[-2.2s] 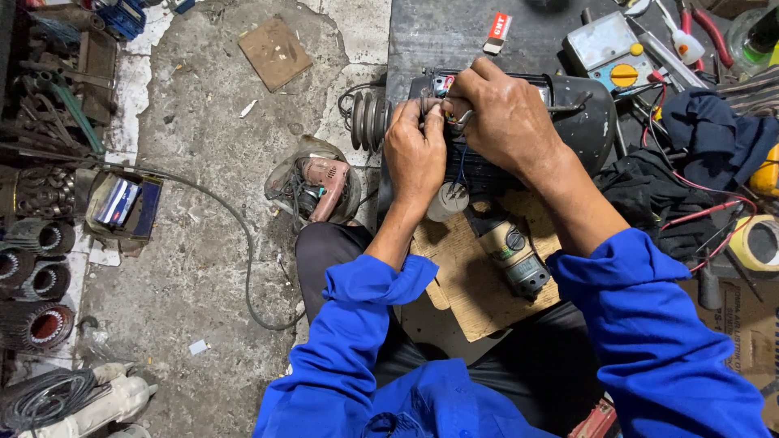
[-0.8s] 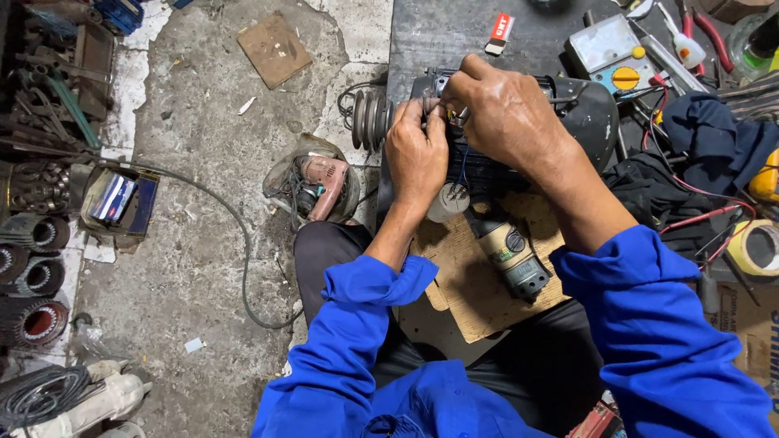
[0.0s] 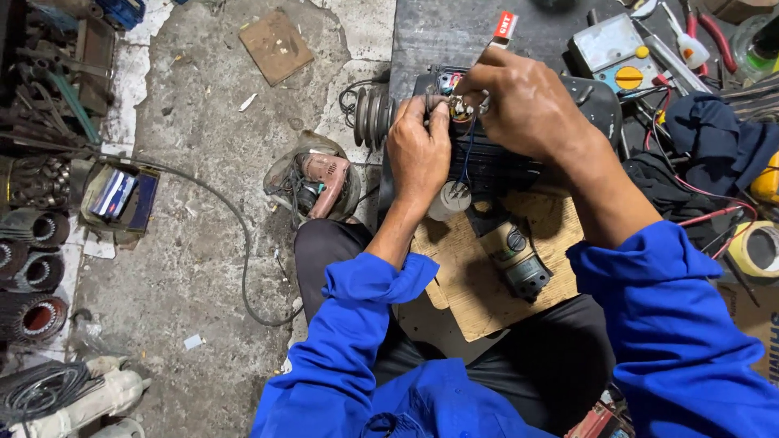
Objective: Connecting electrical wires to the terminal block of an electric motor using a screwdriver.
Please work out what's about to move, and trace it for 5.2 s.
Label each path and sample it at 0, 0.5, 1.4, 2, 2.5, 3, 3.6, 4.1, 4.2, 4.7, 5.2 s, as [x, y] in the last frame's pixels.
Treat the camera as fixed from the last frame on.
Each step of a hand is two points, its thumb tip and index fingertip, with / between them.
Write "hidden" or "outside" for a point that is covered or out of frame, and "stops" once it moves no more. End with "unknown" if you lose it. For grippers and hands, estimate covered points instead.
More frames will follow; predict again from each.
metal socket wrench: [482, 105] [479, 71] [475, 95] [542, 21] hidden hidden hidden hidden hidden hidden hidden
right hand: [493, 97]/[464, 92] [490, 61]/[488, 61] [472, 90]/[455, 86] [474, 88]/[451, 94] [475, 97]/[459, 86] [468, 90]/[451, 95] [475, 83]/[464, 74] [479, 93]/[461, 89] [476, 91]/[458, 89] [473, 100]/[457, 92] [477, 91]/[461, 80]

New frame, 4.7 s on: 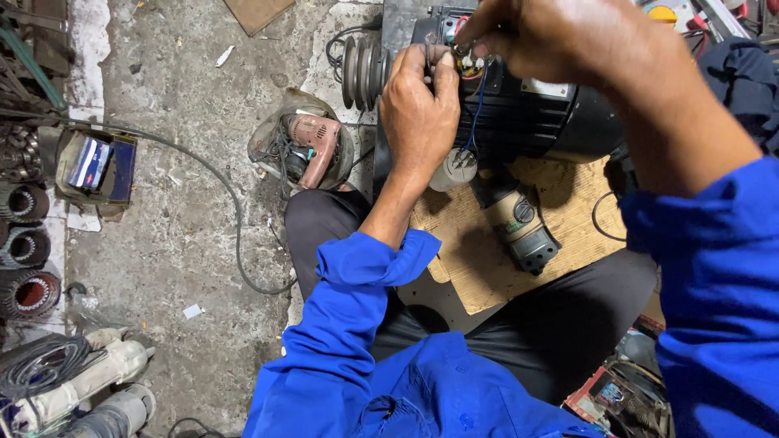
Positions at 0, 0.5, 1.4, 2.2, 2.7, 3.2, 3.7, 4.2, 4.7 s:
right hand: [484, 50]/[465, 40] [491, 39]/[472, 25] [486, 50]/[460, 45] [489, 50]/[465, 38] [477, 58]/[465, 44] [486, 50]/[466, 42] [498, 26]/[455, 50] [494, 41]/[455, 42] [477, 29]/[458, 44]

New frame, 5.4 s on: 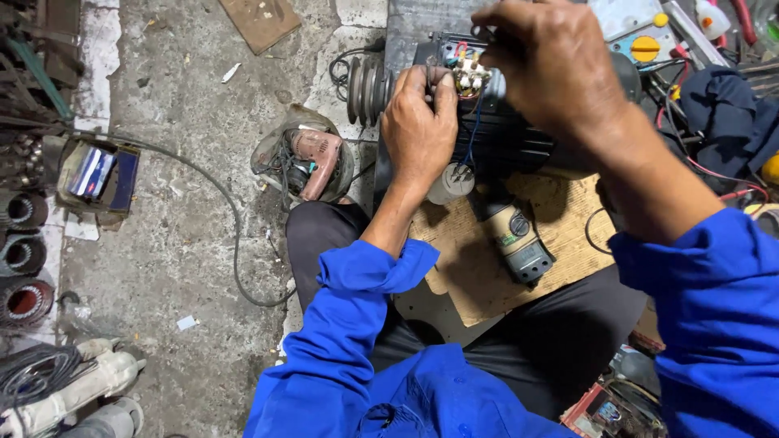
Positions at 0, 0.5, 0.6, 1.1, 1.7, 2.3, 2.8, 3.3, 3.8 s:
metal socket wrench: hidden [642, 30] [636, 30] [484, 77] hidden hidden hidden hidden hidden
right hand: [485, 52]/[471, 20] [478, 63]/[466, 34] [484, 65]/[473, 51] [480, 62]/[462, 68] [470, 68]/[464, 65] [483, 57]/[462, 68] [475, 66]/[464, 69] [484, 57]/[458, 69] [481, 71]/[461, 71]

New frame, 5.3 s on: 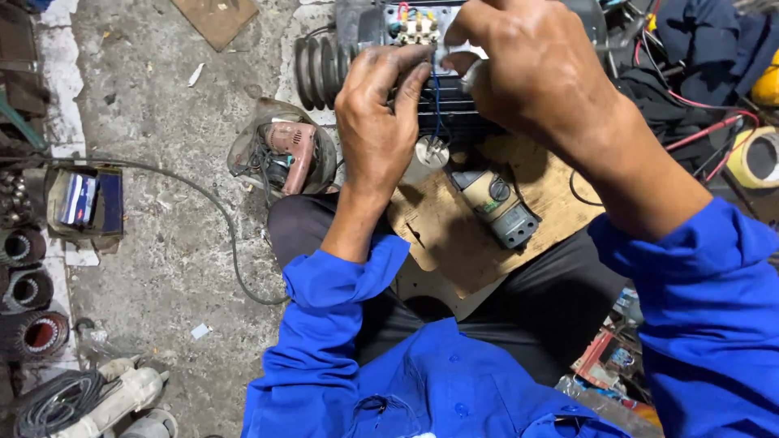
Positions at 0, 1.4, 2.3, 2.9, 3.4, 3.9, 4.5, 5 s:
metal socket wrench: [470, 79] [554, 139] [453, 68] [434, 71] [444, 59] [448, 40] [462, 30] [466, 27]
thin blue wire: [438, 103] [437, 92] [435, 100] [434, 119] [431, 101] [434, 95] [437, 113] [438, 118]
left hand: [423, 66]/[427, 53] [411, 55]/[415, 46] [413, 58]/[411, 50] [405, 52]/[405, 45] [401, 58]/[399, 49] [411, 61]/[401, 49] [412, 54]/[408, 51] [409, 56]/[409, 54]
right hand: [480, 54]/[461, 54] [521, 107]/[522, 86] [469, 66]/[432, 30] [448, 50]/[435, 43] [468, 44]/[427, 41] [439, 45]/[425, 39] [467, 36]/[426, 24] [438, 27]/[427, 21]

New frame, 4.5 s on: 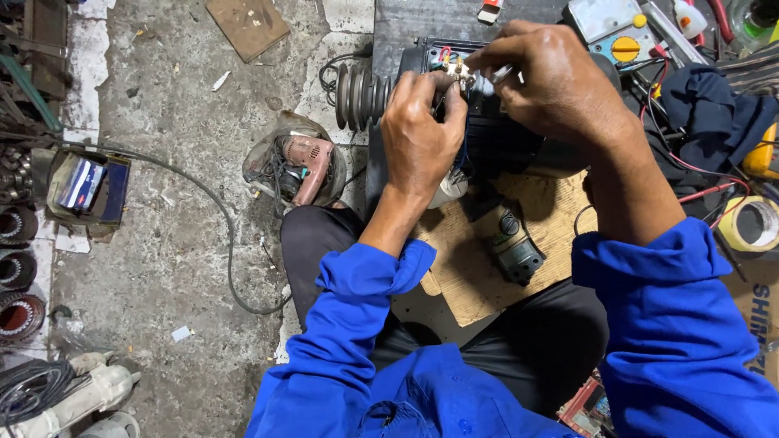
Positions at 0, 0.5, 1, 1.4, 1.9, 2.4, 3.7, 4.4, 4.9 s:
metal socket wrench: [500, 74] [504, 72] [481, 82] [488, 85] [491, 89] [497, 79] [479, 69] [476, 71] [476, 78]
right hand: [504, 80]/[468, 65] [479, 69]/[470, 63] [501, 72]/[447, 72] [506, 79]/[455, 69] [481, 79]/[456, 68] [467, 71]/[461, 66] [480, 70]/[458, 78] [491, 68]/[458, 77] [495, 74]/[455, 76]

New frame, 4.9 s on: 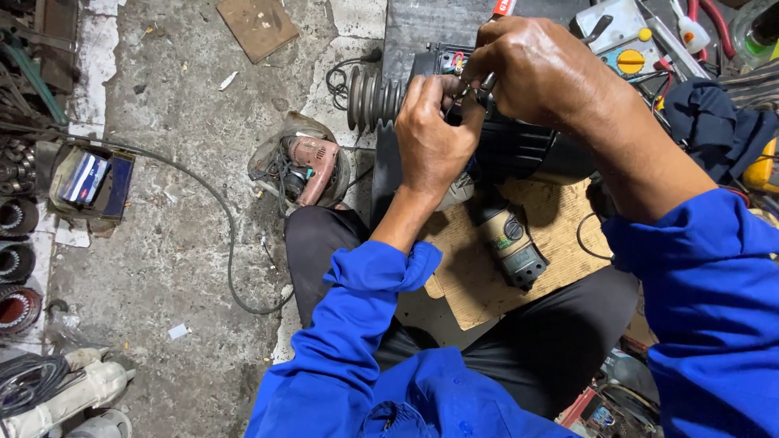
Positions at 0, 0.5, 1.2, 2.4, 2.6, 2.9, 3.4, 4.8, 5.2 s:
right hand: [506, 80]/[466, 81] [505, 80]/[467, 82] [491, 73]/[475, 76] [502, 85]/[477, 79] [504, 74]/[474, 63] [501, 81]/[478, 80] [490, 80]/[479, 80] [487, 91]/[478, 81] [480, 81]/[487, 72]

